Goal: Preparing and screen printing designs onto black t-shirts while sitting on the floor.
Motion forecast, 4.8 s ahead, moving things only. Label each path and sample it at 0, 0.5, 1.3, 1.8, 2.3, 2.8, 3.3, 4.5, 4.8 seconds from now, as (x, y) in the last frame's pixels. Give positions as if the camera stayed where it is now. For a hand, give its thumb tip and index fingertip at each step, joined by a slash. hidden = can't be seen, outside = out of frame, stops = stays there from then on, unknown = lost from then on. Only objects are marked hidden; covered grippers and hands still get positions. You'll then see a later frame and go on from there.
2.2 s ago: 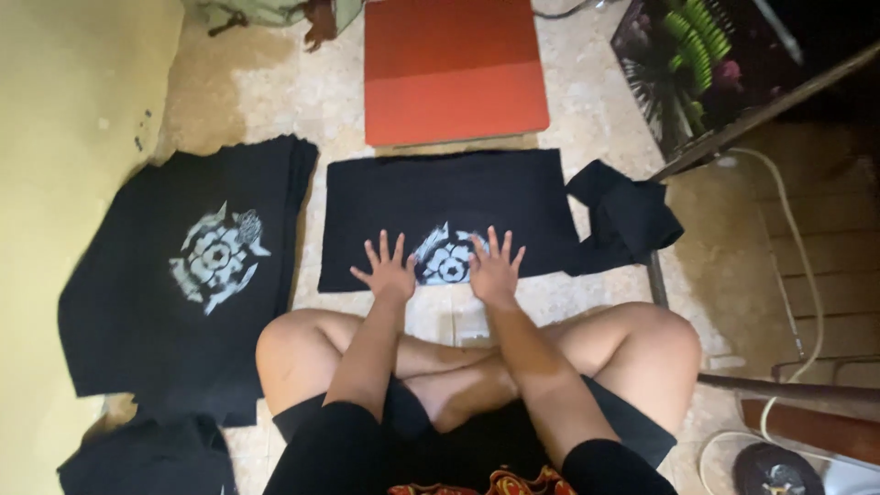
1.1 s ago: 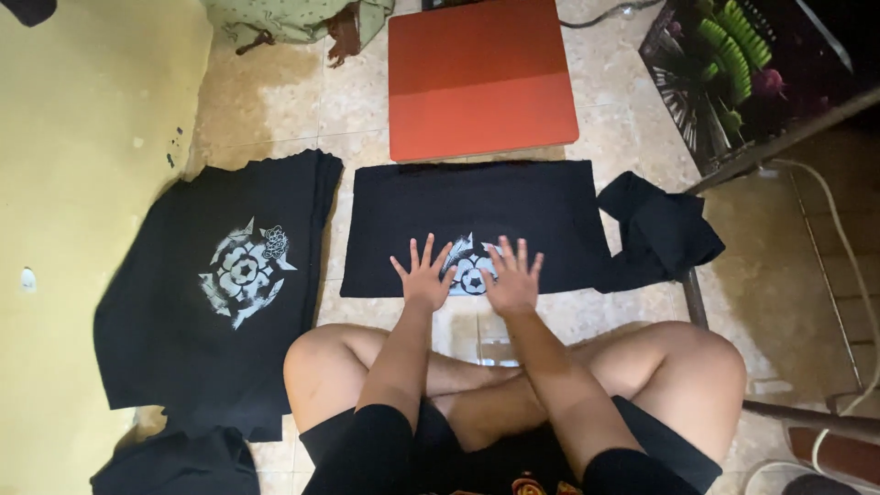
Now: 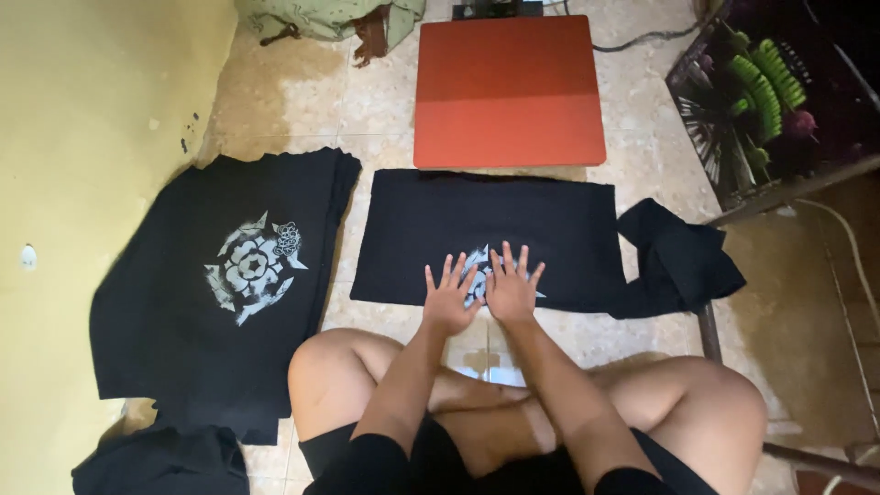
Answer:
left hand: (482, 299)/(475, 267) (467, 285)/(459, 257) (439, 265)/(430, 241) (472, 277)/(470, 260) (491, 319)/(486, 276) (468, 299)/(465, 293) (457, 282)/(450, 280) (480, 281)/(476, 256) (499, 286)/(499, 257)
right hand: (490, 275)/(492, 254) (491, 252)/(492, 230) (482, 253)/(482, 234) (477, 275)/(469, 256) (499, 306)/(509, 268) (529, 301)/(528, 295) (559, 289)/(559, 290) (525, 271)/(529, 252) (519, 276)/(521, 251)

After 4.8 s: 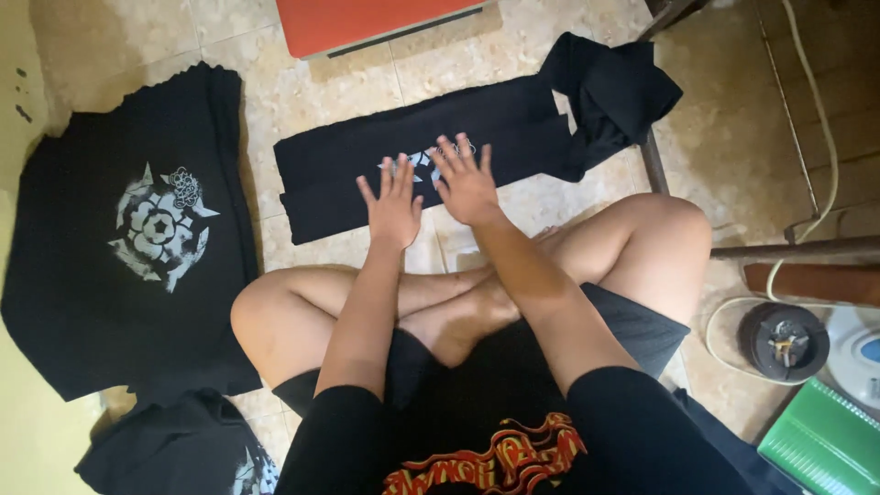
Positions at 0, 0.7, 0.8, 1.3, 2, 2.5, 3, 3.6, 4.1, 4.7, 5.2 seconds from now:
black shirt panel with white flower print: (424, 154) (424, 154) (424, 154) (424, 154) (424, 154) (404, 159) (374, 102) (396, 133) (413, 137) stops
left hand: (419, 197)/(411, 166) (387, 195)/(376, 174) (375, 195)/(359, 173) (372, 195)/(352, 177) (365, 192)/(355, 179) (329, 167)/(322, 172) (293, 173)/(288, 176) (330, 207)/(304, 194) (314, 213)/(310, 207) (297, 204)/(291, 210) (309, 230)/(301, 225)
right hand: (436, 181)/(432, 152) (432, 180)/(436, 155) (440, 174)/(449, 149) (448, 171)/(464, 146) (466, 166)/(465, 144) (495, 132)/(501, 135) (517, 124)/(496, 117) (521, 149)/(535, 126) (527, 170)/(548, 160) (550, 141)/(560, 140) (556, 164)/(568, 156)

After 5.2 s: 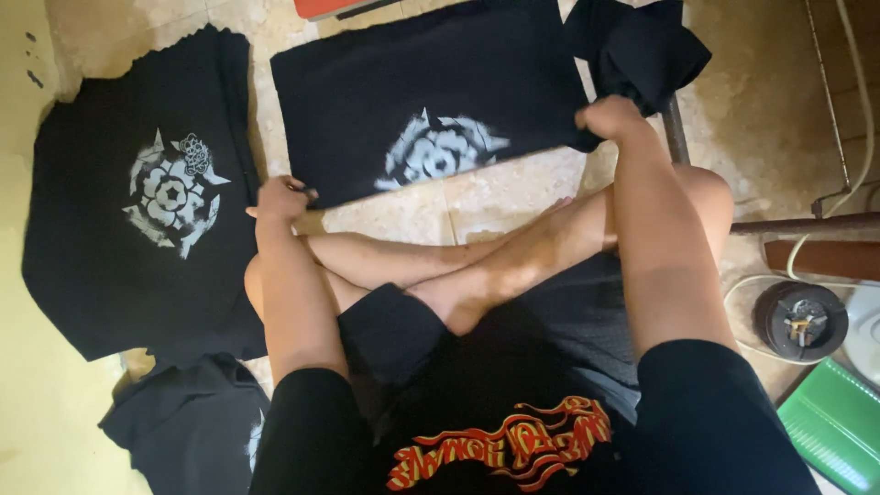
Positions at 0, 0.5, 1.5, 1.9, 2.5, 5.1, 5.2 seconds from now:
black shirt panel with white flower print: (426, 102) (433, 103) (444, 108) (445, 117) (447, 126) outside outside
left hand: (314, 194)/(305, 188) (432, 147)/(420, 116) (425, 169)/(409, 194) (424, 157)/(433, 173) (398, 143)/(415, 129) unknown
right hand: (579, 129)/(592, 120) (440, 150)/(437, 116) (462, 201)/(451, 150) (473, 174)/(474, 179) (499, 111)/(473, 102) (254, 390)/(237, 413) (256, 390)/(238, 416)

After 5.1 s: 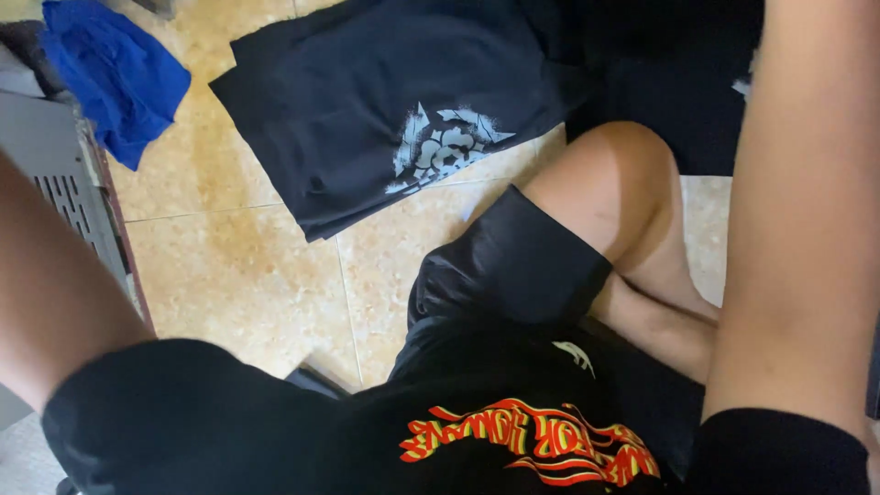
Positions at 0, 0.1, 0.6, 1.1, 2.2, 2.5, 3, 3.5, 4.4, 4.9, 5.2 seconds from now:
black shirt panel with white flower print: (399, 110) (399, 110) (383, 122) (396, 132) (383, 113) (388, 92) (388, 92) (388, 92) (388, 92) (369, 110) (377, 123)
right hand: (602, 34)/(572, 8) (602, 38)/(567, 11) (545, 99)/(524, 87) (489, 113)/(484, 102) outside (468, 22)/outside (425, 97)/(464, 10) (400, 105)/(408, 33) (438, 138)/(412, 84) (459, 165)/(441, 126) (453, 132)/(452, 126)

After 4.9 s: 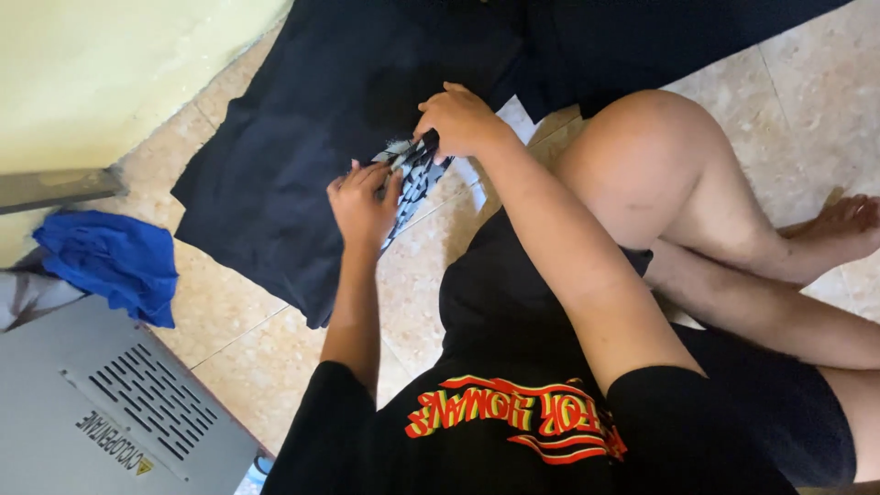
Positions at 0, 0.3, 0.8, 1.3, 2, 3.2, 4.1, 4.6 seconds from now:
black shirt panel with white flower print: (344, 144) (352, 153) (349, 148) (354, 146) (370, 145) (363, 143) (274, 102) (274, 102)
left hand: (400, 176)/(387, 166) (398, 165)/(394, 175) (428, 196)/(410, 182) (418, 191)/(411, 173) (407, 176)/(416, 163) (402, 176)/(409, 150) (284, 154)/(239, 136) (314, 168)/(277, 141)
right hand: (442, 167)/(416, 139) (422, 138)/(421, 134) (415, 128)/(418, 129) (426, 127)/(418, 112) (435, 120)/(427, 103) (467, 158)/(442, 136) (374, 86)/(383, 31) (328, 158)/(302, 121)

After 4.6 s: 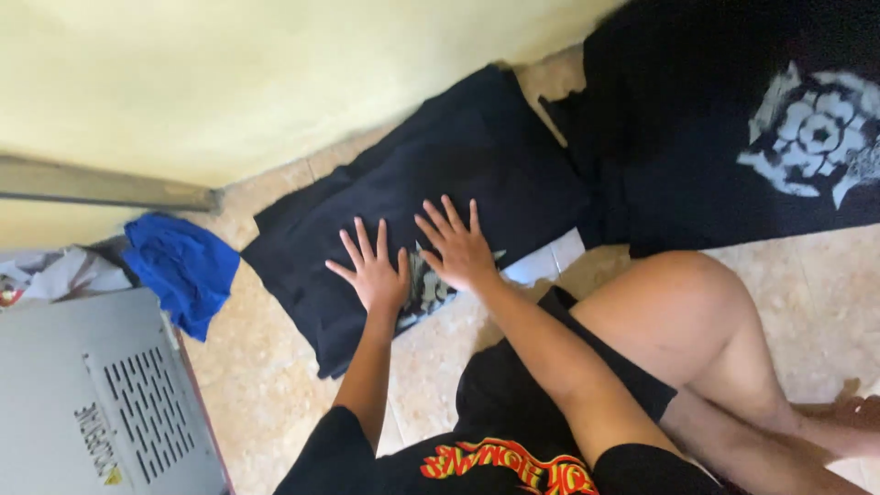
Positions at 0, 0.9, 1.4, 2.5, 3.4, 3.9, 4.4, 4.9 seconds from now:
black shirt panel with white flower print: (763, 124) (763, 124) (763, 124) (763, 124) (763, 124) (763, 124) (808, 89) outside
left hand: (404, 254)/(383, 224) (375, 265)/(353, 240) (426, 199)/(402, 169) (683, 240)/(739, 157) (675, 236)/(738, 155) (678, 236)/(740, 153) (687, 169)/(703, 160) outside
right hand: (422, 251)/(413, 217) (436, 219)/(434, 185) (471, 188)/(469, 161) (760, 218)/(751, 161) (760, 213)/(749, 159) (761, 209)/(749, 155) (823, 189)/(813, 170) outside

